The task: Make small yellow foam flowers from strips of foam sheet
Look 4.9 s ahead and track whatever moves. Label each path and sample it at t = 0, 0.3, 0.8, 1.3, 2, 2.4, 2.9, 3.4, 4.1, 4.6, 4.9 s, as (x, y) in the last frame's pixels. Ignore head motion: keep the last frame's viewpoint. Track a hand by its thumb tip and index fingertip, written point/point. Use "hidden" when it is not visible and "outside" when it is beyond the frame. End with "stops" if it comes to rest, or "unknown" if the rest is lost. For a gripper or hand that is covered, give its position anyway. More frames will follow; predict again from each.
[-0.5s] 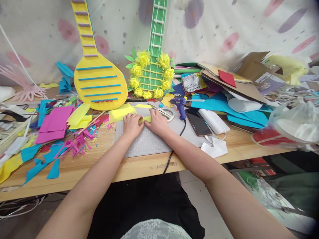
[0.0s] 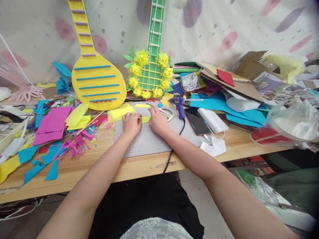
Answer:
small yellow foam sheet: (145, 119) (142, 120) (143, 121) (143, 120) (144, 120) (142, 120) (142, 120) (142, 117) (141, 118) (139, 116) (139, 116)
left hand: (141, 119)/(142, 118) (144, 121)/(142, 116) (138, 121)/(142, 117) (131, 126)/(140, 116) (138, 122)/(140, 116) (138, 124)/(138, 115) (138, 120)/(140, 114) (139, 120)/(138, 114) (141, 120)/(138, 114) (135, 119)/(134, 110) (136, 118)/(134, 110)
right hand: (152, 117)/(149, 111) (147, 119)/(142, 113) (149, 119)/(144, 114) (153, 118)/(147, 113) (154, 117)/(150, 112) (152, 119)/(147, 112) (147, 119)/(143, 114) (148, 117)/(143, 114) (148, 118)/(141, 109) (150, 120)/(141, 110) (146, 121)/(138, 110)

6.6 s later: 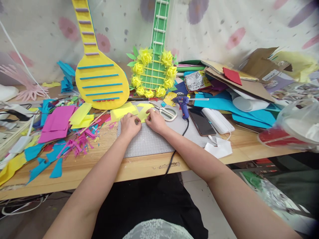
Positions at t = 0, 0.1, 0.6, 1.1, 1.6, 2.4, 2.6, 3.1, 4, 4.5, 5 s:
left hand: (139, 122)/(140, 122) (139, 122)/(140, 122) (142, 121)/(140, 122) (142, 121)/(142, 120) (141, 121)/(142, 120) (145, 120)/(143, 120) (141, 121)/(141, 118) (136, 121)/(140, 119) (143, 120)/(145, 117) (143, 123)/(146, 117) (145, 121)/(143, 111)
right hand: (147, 120)/(146, 114) (147, 120)/(145, 114) (147, 120)/(145, 115) (148, 119)/(146, 116) (146, 120)/(147, 116) (148, 120)/(148, 114) (148, 120)/(148, 115) (154, 114)/(152, 111) (150, 121)/(147, 117) (153, 121)/(148, 117) (148, 122)/(147, 117)

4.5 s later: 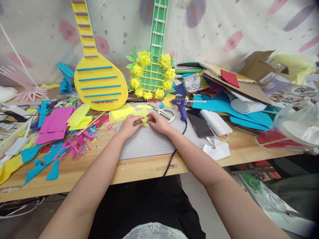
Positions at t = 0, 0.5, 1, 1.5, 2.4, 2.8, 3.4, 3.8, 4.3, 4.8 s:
left hand: (141, 125)/(144, 118) (143, 122)/(142, 112) (143, 122)/(142, 113) (142, 122)/(142, 116) (143, 122)/(144, 122) (144, 124)/(143, 122) (137, 123)/(143, 122) (134, 122)/(141, 119) (139, 116)/(140, 117) (141, 119)/(142, 118)
right hand: (151, 122)/(146, 118) (147, 123)/(145, 119) (148, 123)/(145, 119) (150, 120)/(145, 118) (147, 123)/(144, 119) (148, 125)/(144, 119) (148, 125)/(143, 118) (154, 121)/(148, 115) (157, 119)/(152, 110) (149, 121)/(142, 109)

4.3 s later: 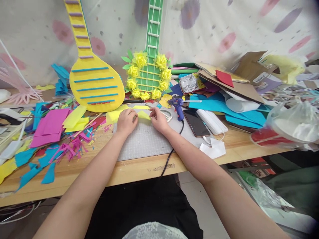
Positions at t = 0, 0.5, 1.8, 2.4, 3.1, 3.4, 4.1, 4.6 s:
right hand: (155, 119)/(149, 111) (147, 122)/(139, 110) (147, 122)/(140, 116) (143, 121)/(142, 115) (143, 121)/(142, 115) (142, 121)/(143, 117) (142, 121)/(143, 120) (146, 120)/(144, 117)

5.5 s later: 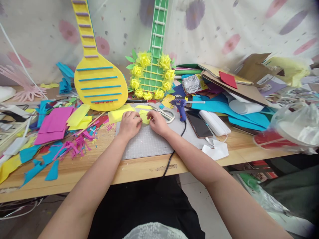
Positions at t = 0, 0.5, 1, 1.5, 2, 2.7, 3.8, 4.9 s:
left hand: (141, 122)/(143, 123) (144, 123)/(146, 118) (145, 123)/(146, 118) (145, 122)/(145, 116) (145, 122)/(145, 117) (150, 124)/(147, 122) (142, 123)/(145, 123) (141, 123)/(143, 121)

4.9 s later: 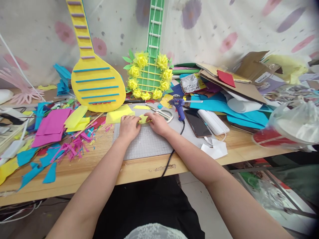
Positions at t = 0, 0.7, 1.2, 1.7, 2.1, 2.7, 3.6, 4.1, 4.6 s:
left hand: (139, 124)/(142, 122) (138, 123)/(141, 118) (138, 122)/(137, 117) (139, 121)/(137, 116) (138, 121)/(136, 117) (138, 122)/(139, 121) stops
right hand: (152, 122)/(144, 117) (151, 122)/(143, 114) (149, 120)/(147, 110) (149, 120)/(146, 111) (149, 120)/(146, 112) (149, 120)/(145, 113) (150, 120)/(145, 114) (151, 119)/(146, 113) (155, 117)/(150, 112)

